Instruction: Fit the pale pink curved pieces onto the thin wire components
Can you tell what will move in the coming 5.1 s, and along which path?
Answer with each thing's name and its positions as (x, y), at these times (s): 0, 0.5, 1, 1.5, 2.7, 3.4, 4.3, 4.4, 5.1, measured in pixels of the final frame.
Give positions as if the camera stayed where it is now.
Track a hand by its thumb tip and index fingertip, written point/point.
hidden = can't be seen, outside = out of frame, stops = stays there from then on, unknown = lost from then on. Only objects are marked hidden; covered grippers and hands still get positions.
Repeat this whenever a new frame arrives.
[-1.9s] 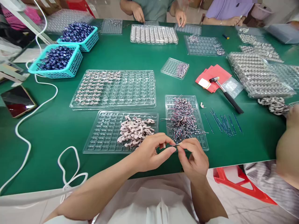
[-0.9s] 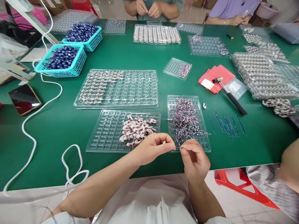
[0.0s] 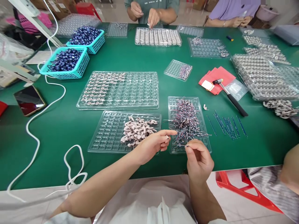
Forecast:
pale pink curved piece: (167, 138) (173, 139) (173, 140) (175, 140) (174, 142) (176, 145) (176, 144) (171, 140) hidden
left hand: (170, 138)/(177, 136) (176, 142)/(180, 140) (176, 144)/(180, 141) (171, 141)/(181, 138) (172, 143)/(177, 141) (175, 146)/(181, 145) (173, 144)/(178, 142) (169, 141)/(172, 138) (114, 81)/(111, 78)
right hand: (188, 148)/(189, 148) (188, 148)/(190, 147) (186, 147)/(188, 146) (181, 146)/(181, 145) (179, 149)/(178, 145) (181, 149)/(181, 146) (180, 150)/(180, 142) (181, 150)/(183, 141) (178, 150)/(177, 146)

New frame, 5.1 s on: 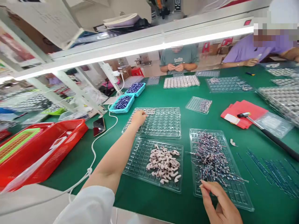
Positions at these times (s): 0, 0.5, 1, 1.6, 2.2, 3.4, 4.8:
left hand: (147, 115)/(146, 113) (149, 114)/(148, 116) (192, 176)/(197, 173) (188, 170)/(184, 179) (198, 185)/(199, 181) (198, 185)/(200, 188) (198, 184)/(195, 189)
right hand: (203, 189)/(201, 184) (223, 191)/(220, 185) (207, 187)/(206, 188) (210, 188)/(208, 191) (211, 189)/(207, 183) (210, 187)/(203, 180) (204, 191)/(201, 188)

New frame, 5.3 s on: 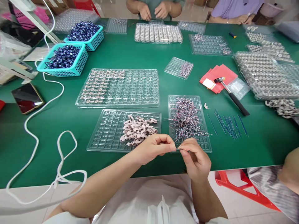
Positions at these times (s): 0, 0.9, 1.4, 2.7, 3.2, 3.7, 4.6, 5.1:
pale pink curved piece: hidden hidden (169, 141) (172, 140) (173, 140) (174, 140) (175, 143) (177, 144)
thin wire component: (178, 149) (179, 144) stops
left hand: (176, 148)/(172, 152) (173, 138)/(171, 145) (173, 139)/(175, 136) (178, 144)/(175, 139) (175, 144)/(175, 140) (174, 142)/(178, 141) (175, 147)/(179, 141) (175, 145)/(178, 144)
right hand: (183, 151)/(181, 150) (187, 149)/(186, 148) (186, 149)/(186, 148) (186, 148)/(186, 148) (183, 148)/(183, 147) (182, 147)/(180, 145) (181, 147)/(178, 143) (182, 148)/(181, 146)

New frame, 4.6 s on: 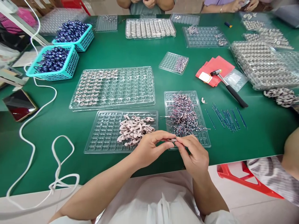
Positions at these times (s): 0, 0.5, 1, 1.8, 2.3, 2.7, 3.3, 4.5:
thin wire component: hidden hidden hidden hidden (183, 151) (183, 151) (183, 151) (168, 148)
left hand: (172, 144)/(176, 139) (172, 143)/(175, 141) (172, 143)/(177, 143) (172, 143)/(176, 143) (146, 133)/(146, 132) (104, 103)/(106, 98) (131, 100)/(131, 97) (165, 151)/(168, 154)
right hand: (179, 144)/(175, 140) (179, 145)/(178, 143) (179, 145)/(177, 143) (178, 146)/(175, 142) (192, 149)/(187, 146) (188, 151)/(183, 148) (185, 148)/(181, 150) (172, 153)/(168, 153)

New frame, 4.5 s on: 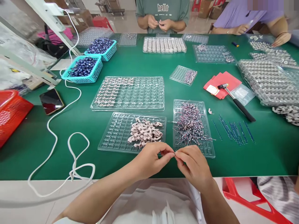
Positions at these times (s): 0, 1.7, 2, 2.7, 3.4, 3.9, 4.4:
thin wire component: (175, 153) hidden (180, 148) (186, 145) (186, 145) (185, 144) (184, 144)
pale pink curved piece: hidden hidden (133, 79) (178, 140) stops
left hand: (172, 155)/(174, 158) (132, 81)/(129, 79) (140, 79)/(140, 82) (181, 140)/(180, 136) (180, 140)/(179, 139) stops

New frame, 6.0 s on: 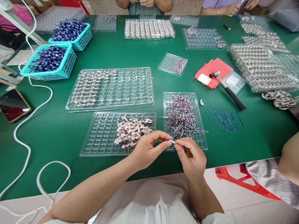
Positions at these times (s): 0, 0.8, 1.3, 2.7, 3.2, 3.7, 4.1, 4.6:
pale pink curved piece: (172, 142) (173, 145) (176, 147) hidden hidden hidden hidden hidden
left hand: (171, 142)/(172, 141) (171, 146)/(174, 146) (172, 146)/(174, 145) (114, 72)/(111, 69) (116, 67)/(115, 70) (163, 145)/(169, 143) (163, 145)/(167, 142) (161, 143)/(165, 142)
right hand: (178, 147)/(176, 144) (178, 149)/(176, 146) (177, 149)/(174, 146) (174, 147)/(172, 145) (179, 146)/(177, 143) (186, 141)/(182, 139) (183, 135)/(176, 132) (186, 129)/(179, 125)

